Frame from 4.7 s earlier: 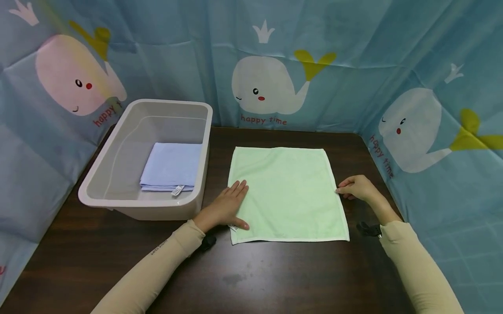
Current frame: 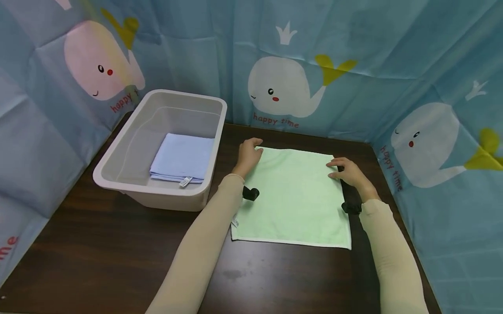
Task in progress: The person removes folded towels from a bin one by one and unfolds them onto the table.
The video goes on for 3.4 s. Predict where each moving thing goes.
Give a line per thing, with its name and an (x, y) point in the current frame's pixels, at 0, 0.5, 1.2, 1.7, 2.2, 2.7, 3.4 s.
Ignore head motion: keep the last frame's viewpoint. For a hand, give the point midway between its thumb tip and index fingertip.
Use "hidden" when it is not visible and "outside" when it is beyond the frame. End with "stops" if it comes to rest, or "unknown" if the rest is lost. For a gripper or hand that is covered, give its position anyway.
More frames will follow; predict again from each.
left hand: (257, 144) (243, 143) (243, 143) (253, 139) (293, 176) (280, 226) (173, 178)
right hand: (325, 170) (325, 170) (325, 170) (324, 170) (325, 171) (318, 162) (267, 131)

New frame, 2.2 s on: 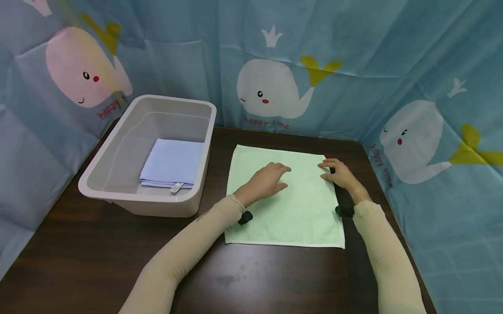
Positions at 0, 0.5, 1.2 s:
left hand: (284, 178) (270, 229) (158, 185)
right hand: (316, 171) (309, 163) (256, 133)

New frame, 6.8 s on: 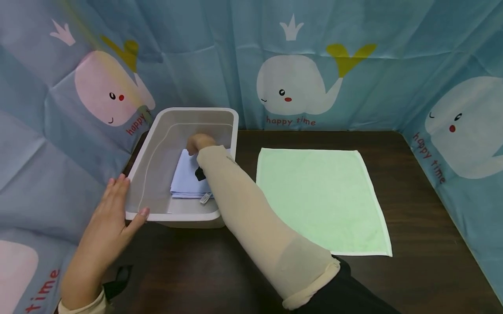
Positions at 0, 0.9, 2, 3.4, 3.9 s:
light blue towel: (196, 175) (195, 182) (192, 186) (191, 184) (185, 163)
right hand: (184, 154) (179, 159) (172, 162) (166, 160) (157, 134)

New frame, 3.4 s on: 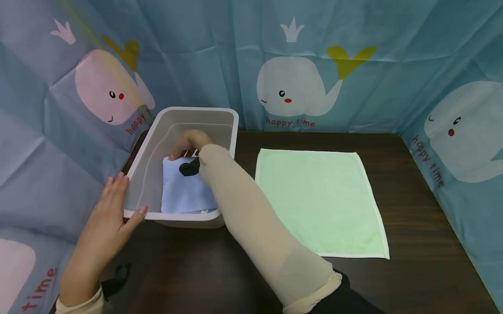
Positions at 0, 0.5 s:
light blue towel: (190, 184) (184, 163)
right hand: (165, 160) (157, 134)

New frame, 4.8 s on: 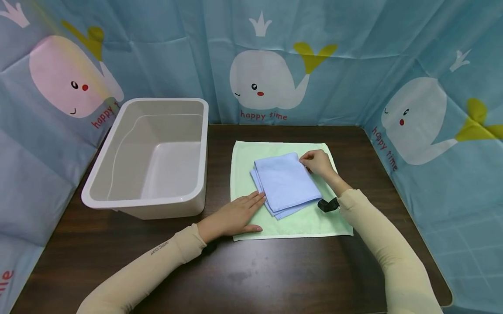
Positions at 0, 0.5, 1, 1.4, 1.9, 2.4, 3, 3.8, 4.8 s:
right hand: (297, 161) (281, 166) (265, 199) (266, 200) (271, 196) (267, 197) (264, 199) (263, 202) (269, 201)

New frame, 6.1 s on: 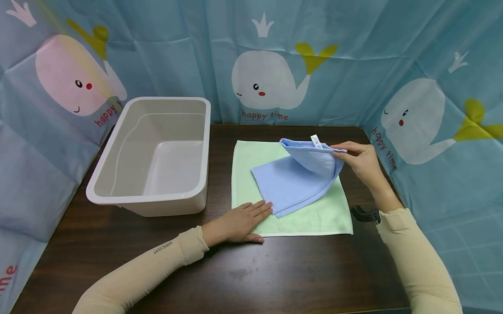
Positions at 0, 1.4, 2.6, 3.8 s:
right hand: (330, 151) (357, 181) (353, 165) (351, 171)

